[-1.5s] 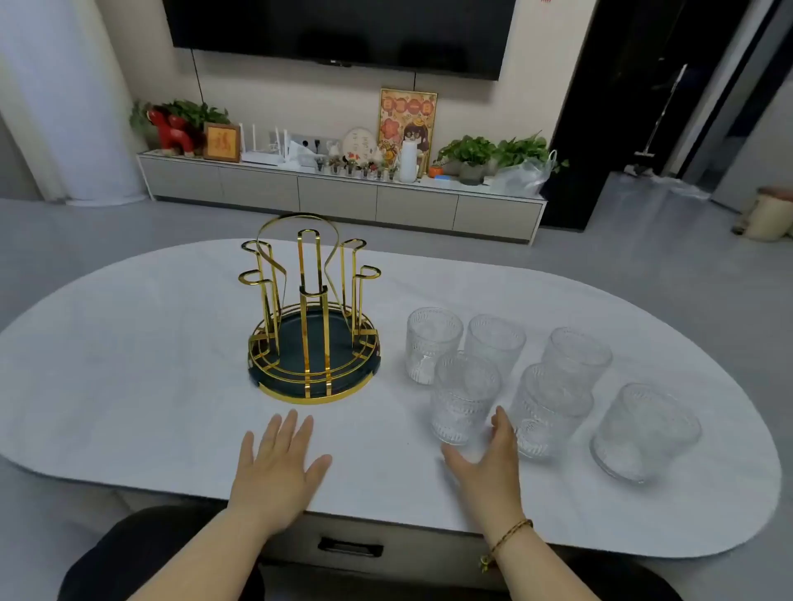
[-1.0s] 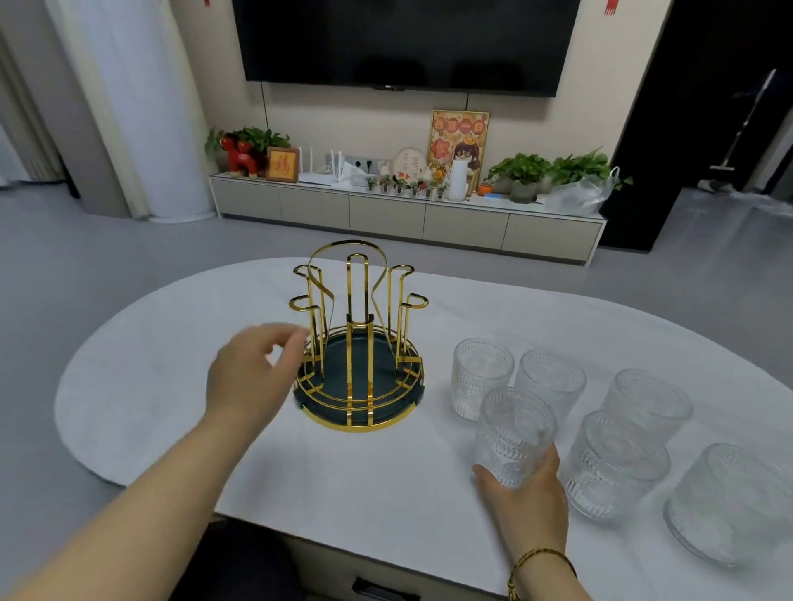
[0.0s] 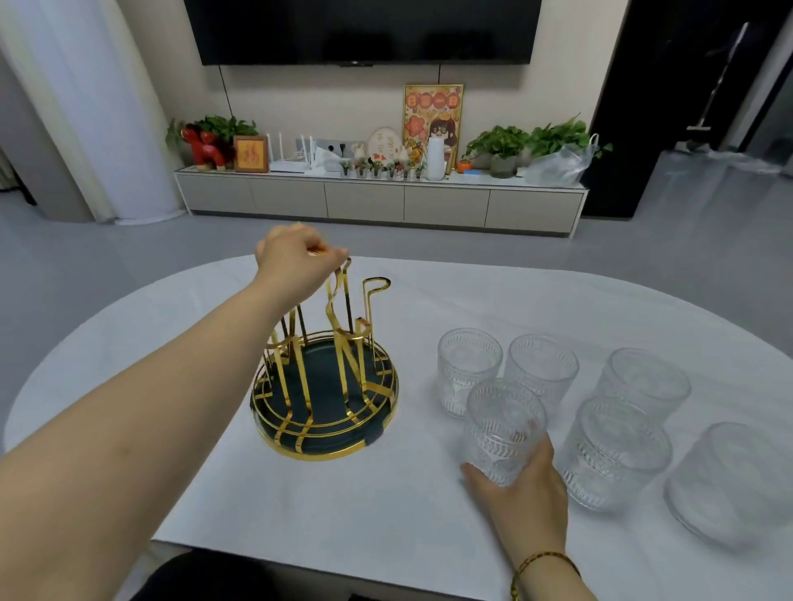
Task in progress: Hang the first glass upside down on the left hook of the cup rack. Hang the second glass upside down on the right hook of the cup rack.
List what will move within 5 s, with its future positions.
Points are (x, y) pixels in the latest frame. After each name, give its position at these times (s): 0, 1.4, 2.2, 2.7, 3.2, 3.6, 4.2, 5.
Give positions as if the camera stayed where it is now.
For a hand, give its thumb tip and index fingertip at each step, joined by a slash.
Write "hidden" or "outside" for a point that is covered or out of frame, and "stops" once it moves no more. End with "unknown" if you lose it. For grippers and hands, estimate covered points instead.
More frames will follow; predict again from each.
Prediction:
clear ribbed glass: (503, 430) (502, 417) (349, 335) (323, 365) (322, 378) (330, 378) stops
left hand: (345, 241)/(336, 264) (253, 326)/(266, 302) (251, 333)/(270, 308) (252, 333)/(267, 309) (254, 333)/(269, 309) (255, 334)/(268, 310) (309, 289)/(297, 243) (314, 295)/(292, 237)
right hand: (456, 469)/(525, 421) (472, 462)/(497, 408) (343, 347)/(343, 270) (307, 374)/(306, 299) (302, 389)/(294, 307) (351, 412)/(364, 331) (426, 429)/(469, 390) (429, 386)/(480, 363)

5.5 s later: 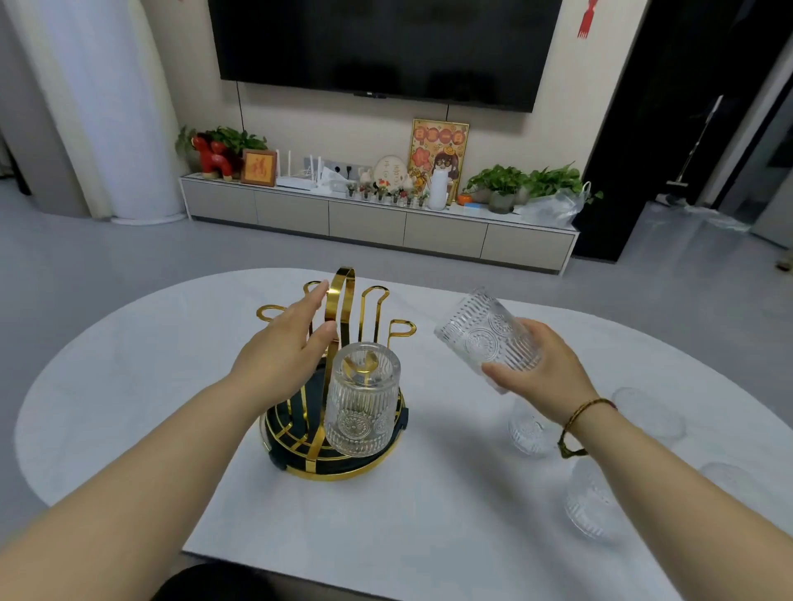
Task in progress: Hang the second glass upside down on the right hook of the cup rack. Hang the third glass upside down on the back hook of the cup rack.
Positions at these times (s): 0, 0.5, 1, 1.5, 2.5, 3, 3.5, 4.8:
clear ribbed glass: (487, 338) (405, 325) (396, 347) stops
clear ribbed glass: (535, 425) (535, 425) (535, 425) (535, 425) (535, 425) (544, 397) (487, 318) (358, 312)
left hand: (336, 317)/(327, 273) (339, 323)/(325, 280) (341, 322)/(329, 276) (339, 322)/(327, 282) (342, 325)/(334, 294) (331, 327)/(327, 295) (328, 335)/(323, 300) (305, 361)/(314, 376)
right hand: (478, 366)/(498, 318) (410, 328)/(419, 274) (374, 337)/(384, 294) (424, 338)/(433, 306) (507, 417)/(579, 418) (503, 410)/(559, 413) (474, 337)/(497, 324) (348, 307)/(371, 274)

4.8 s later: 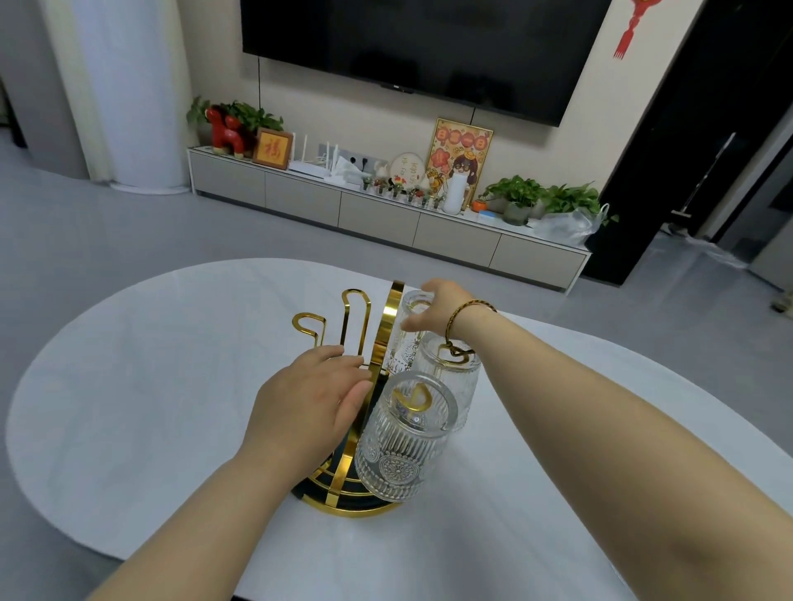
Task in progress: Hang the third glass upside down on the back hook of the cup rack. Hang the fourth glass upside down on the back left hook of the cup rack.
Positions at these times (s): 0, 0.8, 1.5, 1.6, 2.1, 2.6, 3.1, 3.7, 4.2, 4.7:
clear ribbed glass: (669, 568) (669, 568) (672, 547) (670, 541) (640, 496) (504, 215) (355, 254) (347, 325) stops
left hand: (364, 385)/(365, 399) (391, 591)/(385, 554) outside/(414, 599) outside/(432, 550) (342, 524)/(330, 458) (333, 507)/(325, 447) (327, 487)/(314, 431) (328, 487)/(316, 427) (329, 508)/(328, 461) (423, 577)/(421, 580)
right hand: (396, 320)/(419, 285) (576, 530)/(576, 492) (620, 565)/(706, 544) (621, 555)/(710, 544) (600, 518)/(648, 490) (489, 253)/(537, 190) (330, 262)/(345, 193) (341, 333)/(336, 276) (411, 277)/(416, 257) (653, 534)/(635, 508)

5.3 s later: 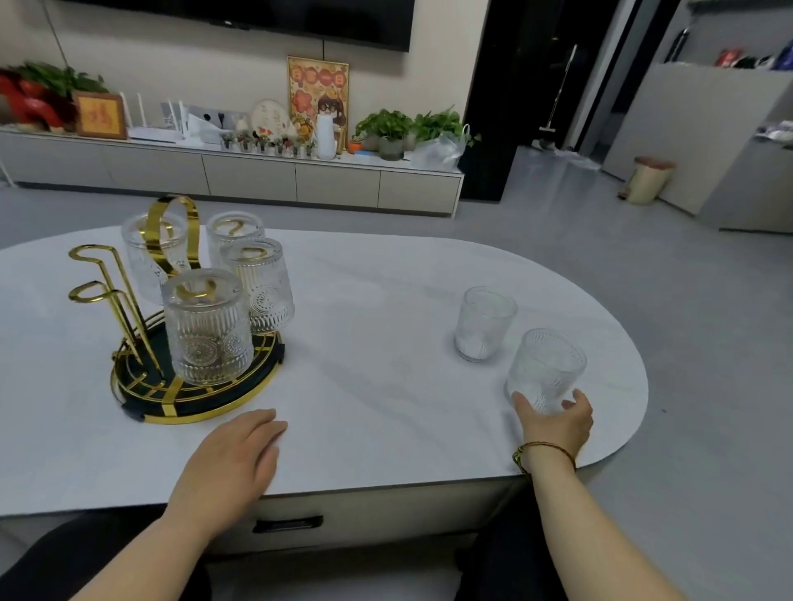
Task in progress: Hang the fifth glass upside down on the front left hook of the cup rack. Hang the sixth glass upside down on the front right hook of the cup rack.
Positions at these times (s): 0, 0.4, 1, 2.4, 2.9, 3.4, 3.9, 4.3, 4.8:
clear ribbed glass: (543, 372) (545, 367) (461, 306) (86, 257) (105, 292) (101, 286) stops
left hand: (273, 447)/(274, 441) (262, 453)/(266, 440) (161, 453)/(150, 411) (145, 426)/(141, 381) (144, 424)/(142, 382) (157, 428)/(154, 395) (266, 454)/(265, 445) (265, 449)/(261, 439) (266, 454)/(269, 443)
right hand: (511, 395)/(566, 393) (504, 378)/(568, 378) (426, 336)/(463, 291) (22, 262)/(43, 187) (52, 296)/(60, 229) (185, 233)/(182, 224) (470, 348)/(479, 347) (452, 344)/(506, 326) (449, 347)/(483, 337)

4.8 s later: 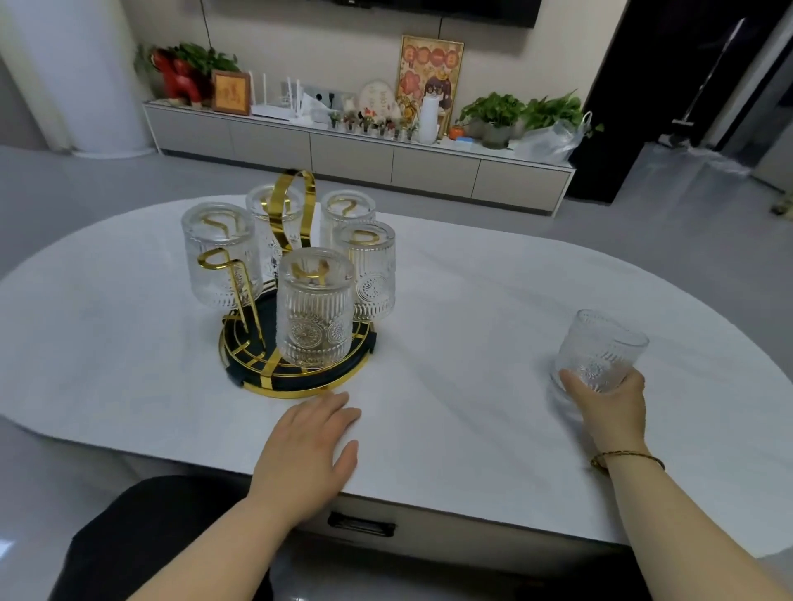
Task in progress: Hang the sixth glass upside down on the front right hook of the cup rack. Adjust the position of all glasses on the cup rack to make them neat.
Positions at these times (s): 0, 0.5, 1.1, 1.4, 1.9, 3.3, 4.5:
clear ribbed glass: (596, 358) (505, 239) (223, 228) (230, 264) (232, 300) stops
left hand: (352, 449)/(353, 436) (270, 413)/(276, 387) (215, 382)/(219, 342) (213, 379)/(220, 342) (211, 377)/(222, 342) (254, 398)/(258, 400) (256, 392)/(260, 383)
right hand: (561, 371)/(604, 366) (478, 285)/(503, 202) (198, 251)/(187, 143) (206, 285)/(183, 195) (201, 307)/(186, 228) (285, 321)/(337, 256) (274, 309)/(337, 239)

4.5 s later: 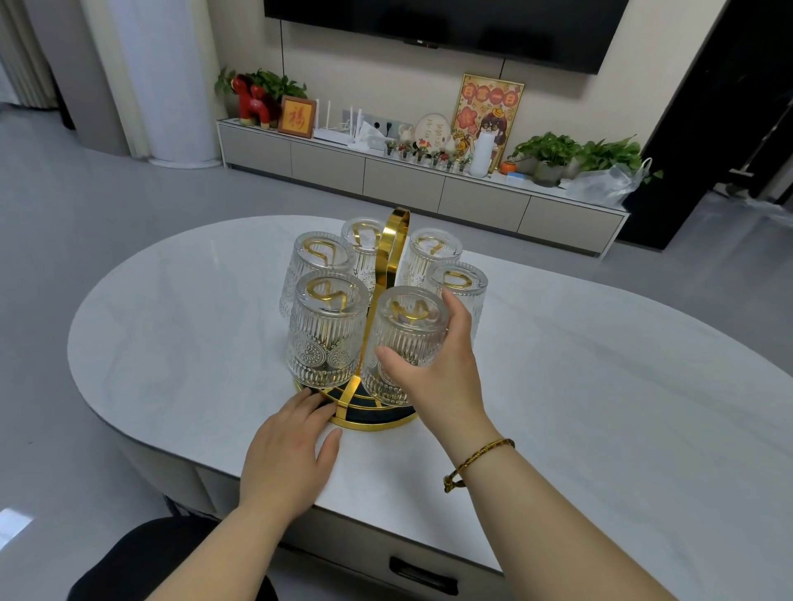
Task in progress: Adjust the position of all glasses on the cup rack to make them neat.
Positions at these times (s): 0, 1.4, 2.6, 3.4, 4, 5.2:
clear ribbed glass: (430, 257) (430, 257) (426, 257) (421, 253) (414, 260) (414, 260)
clear ribbed glass: (363, 249) (363, 249) (363, 249) (363, 249) (361, 246) (351, 237)
left hand: (335, 424)/(333, 413) (337, 423)/(332, 409) (341, 406)/(335, 409) (336, 404)/(339, 400) stops
right hand: (373, 347)/(435, 282) (430, 324)/(485, 269) (415, 257)/(431, 220) (415, 245)/(425, 207) (348, 244)/(353, 209) (339, 258)/(315, 203)

